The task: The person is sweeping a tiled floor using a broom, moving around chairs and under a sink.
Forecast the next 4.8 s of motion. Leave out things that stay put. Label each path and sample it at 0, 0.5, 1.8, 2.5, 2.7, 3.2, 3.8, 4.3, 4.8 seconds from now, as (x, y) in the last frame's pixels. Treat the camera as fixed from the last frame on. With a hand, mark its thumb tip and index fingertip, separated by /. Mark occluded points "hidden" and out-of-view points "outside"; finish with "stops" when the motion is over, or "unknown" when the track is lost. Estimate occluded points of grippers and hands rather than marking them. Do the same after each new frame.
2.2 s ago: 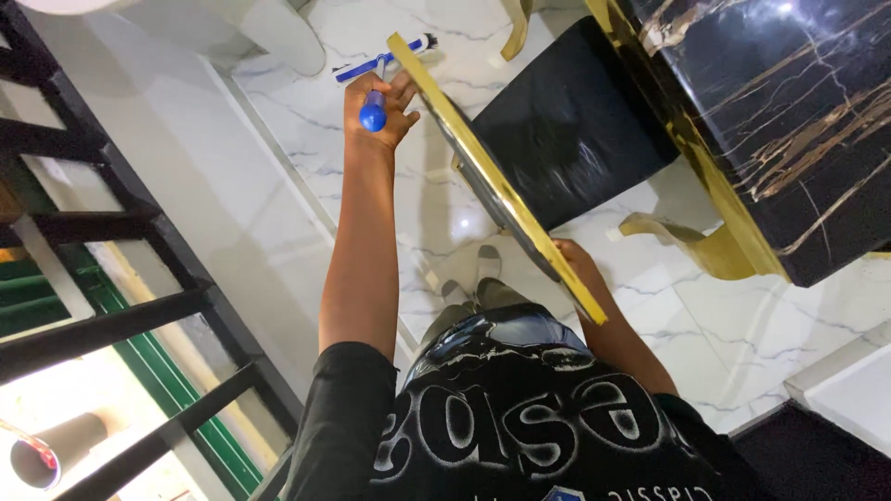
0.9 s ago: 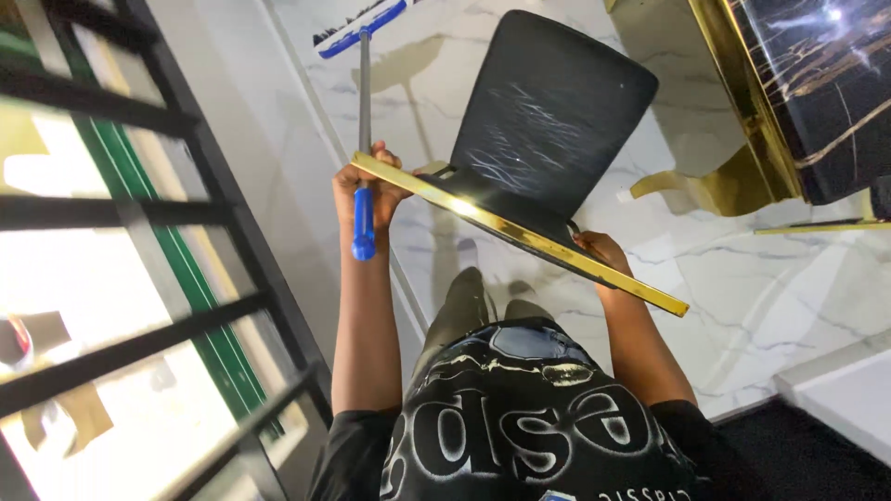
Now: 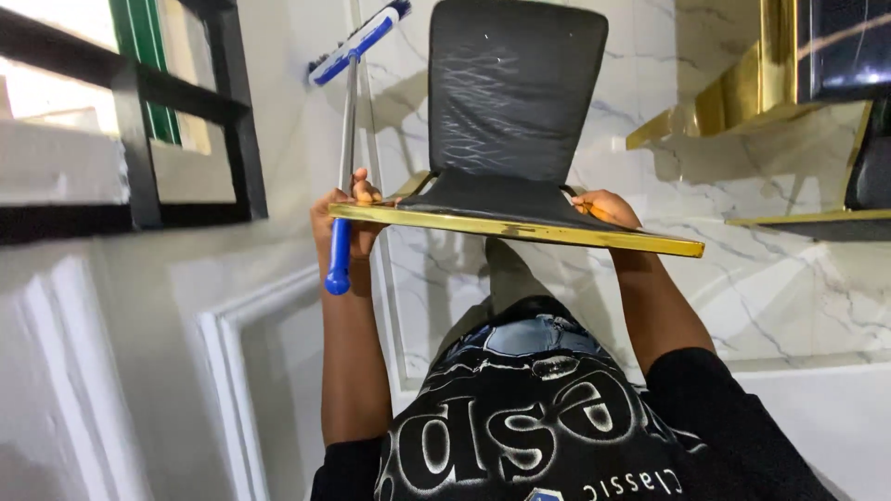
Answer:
blue broom with metal handle: (348, 132) (360, 255) (586, 149) (668, 121) (661, 112) (642, 65) outside (598, 22) outside
black chair with gold frame: (508, 153) (490, 216) (432, 283) stops
left hand: (348, 200)/(365, 174) (341, 339)/(356, 312) (565, 219)/(585, 197) (700, 161)/(699, 176) (686, 143)/(688, 152) (631, 115)/(633, 118) (630, 73)/(631, 79) (617, 58)/(617, 63) (637, 19)/(636, 25)
right hand: (575, 197)/(580, 206) (561, 263)/(564, 271) (559, 279)/(555, 282) (694, 169)/(687, 174) (684, 146)/(680, 152) (675, 68)/(669, 81) (662, 52)/(672, 49) (618, 31)/(624, 30) outside

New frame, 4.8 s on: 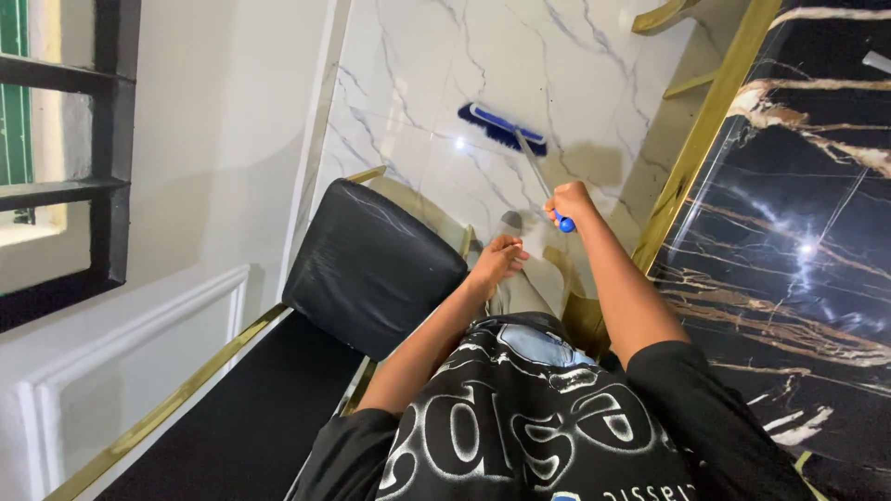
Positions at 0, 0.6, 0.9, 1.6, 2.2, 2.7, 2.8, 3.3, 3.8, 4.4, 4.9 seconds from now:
blue broom with metal handle: (533, 164) (560, 165) (599, 149) (581, 204) (575, 213) (551, 180) (558, 184) (569, 196) (548, 170) (571, 158) (574, 80)
left hand: (518, 245)/(521, 243) (539, 238)/(543, 234) (546, 234)/(550, 231) (517, 201)/(521, 200) (521, 193)/(525, 192) (506, 185)/(509, 184) (509, 186)/(512, 186) (518, 187)/(522, 187) (511, 175)/(514, 177) (509, 159)/(511, 159) (495, 147)/(500, 147)
right hand: (544, 206)/(554, 205) (569, 210)/(570, 212) (587, 221)/(587, 224) (566, 219)/(569, 222) (564, 241)/(563, 243) (556, 203)/(556, 208) (567, 210)/(563, 214) (575, 228)/(569, 232) (550, 183)/(553, 190) (560, 176)/(557, 184) (584, 125)/(576, 130)

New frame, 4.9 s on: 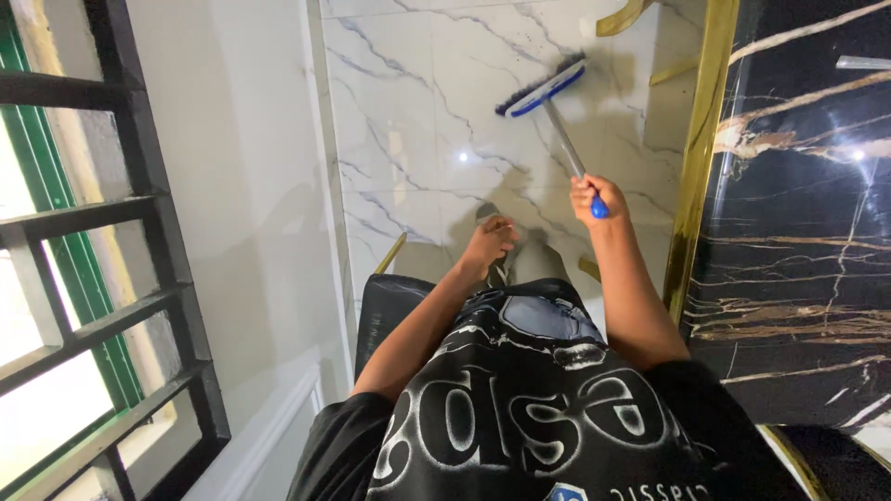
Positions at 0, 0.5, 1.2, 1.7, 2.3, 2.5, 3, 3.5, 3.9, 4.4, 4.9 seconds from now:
blue broom with metal handle: (562, 136) (587, 136) (516, 147) (553, 55) (544, 105) (567, 39) (434, 55) outside outside outside outside
left hand: (510, 228)/(514, 223) (531, 207)/(533, 205) (534, 176)/(528, 173) (543, 165)/(541, 163) (537, 149)/(535, 148) (527, 148)/(528, 146) (471, 103)/(473, 103) (414, 84)/(419, 82) (385, 60)/(389, 57) (361, 39)/(364, 39) (355, 23)/(361, 21)
right hand: (585, 173)/(579, 180) (598, 149)/(604, 158) (550, 161)/(558, 163) (567, 107)/(573, 106) (572, 129)/(578, 130) (583, 93)/(589, 92) (475, 74)/(477, 72) outside outside outside outside

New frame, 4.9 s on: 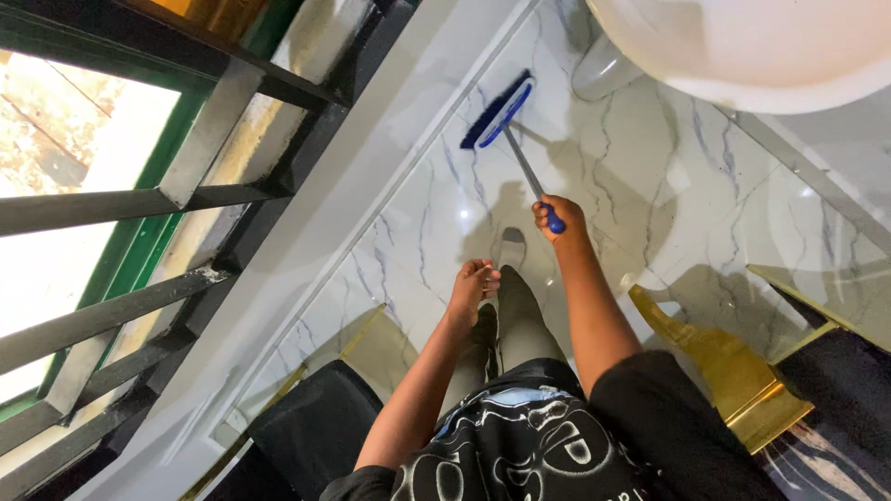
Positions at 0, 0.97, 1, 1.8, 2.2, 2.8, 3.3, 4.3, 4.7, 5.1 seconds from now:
blue broom with metal handle: (522, 160) (551, 117) (557, 112) (548, 108) (544, 98) (540, 61) (543, 21) (558, 138) (585, 89) (577, 94)
left hand: (488, 266)/(492, 264) (495, 217)/(502, 212) (494, 217)/(501, 212) (500, 215)/(506, 210) (499, 220)/(505, 216) (466, 204)/(471, 198) (451, 197)/(457, 192) (472, 194)/(478, 187) (486, 192)/(492, 187) (490, 191)/(498, 187)
right hand: (542, 195)/(540, 201) (571, 165)/(567, 174) (578, 156)/(574, 165) (554, 164)/(552, 165) (523, 160)/(521, 156) (502, 71)/(509, 73) outside/(507, 1) (574, 212)/(578, 203) (624, 162)/(631, 153) (607, 179)/(614, 170)

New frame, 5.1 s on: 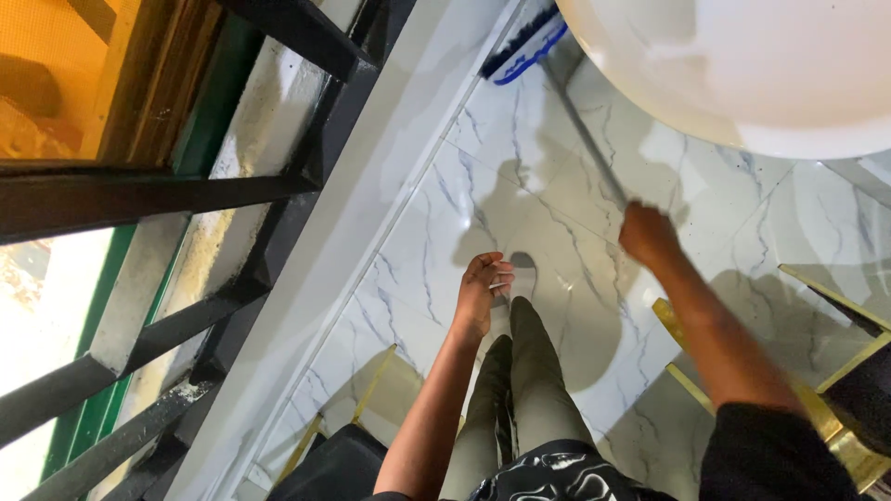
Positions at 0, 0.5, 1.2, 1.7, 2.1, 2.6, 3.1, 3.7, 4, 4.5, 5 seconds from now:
blue broom with metal handle: (581, 132) (546, 197) (575, 127) (586, 91) (598, 95) (598, 80) (591, 96) (561, 180) (579, 238) (551, 234) (670, 273)
left hand: (494, 264)/(502, 255) (574, 265)/(589, 243) (608, 165)/(620, 157) (621, 122)/(628, 108) (635, 120)/(645, 111) (635, 107)/(638, 102) (627, 123)/(630, 119) (574, 234)/(579, 228) (594, 295)/(601, 287) (573, 287)/(584, 260) (675, 350)/(702, 318)
right hand: (627, 226)/(634, 214) (615, 281)/(591, 283) (654, 203)/(653, 188) (661, 154)/(656, 147) (692, 145)/(687, 143) (686, 134)/(684, 131) (680, 153)/(677, 154) (593, 277)/(592, 273) (616, 345)/(616, 338) (595, 287)/(590, 282) (692, 329)/(689, 326)

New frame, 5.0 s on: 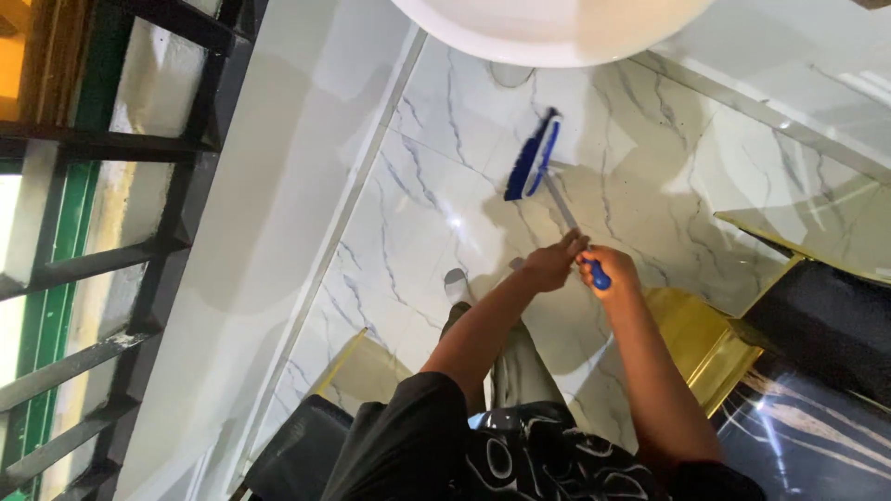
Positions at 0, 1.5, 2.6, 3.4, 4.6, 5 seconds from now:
blue broom with metal handle: (560, 202) (577, 189) (542, 181) (626, 118) (552, 260) (562, 269)
left hand: (567, 270)/(587, 237) (563, 244)/(563, 204) (507, 242)/(507, 207) (554, 232)/(558, 198) (531, 328)/(546, 300) (494, 361)/(508, 334)
right hand: (587, 253)/(586, 252) (614, 245)/(606, 253) (568, 235)/(566, 237) (675, 151)/(673, 151) (582, 315)/(581, 303) (578, 300)/(579, 304)

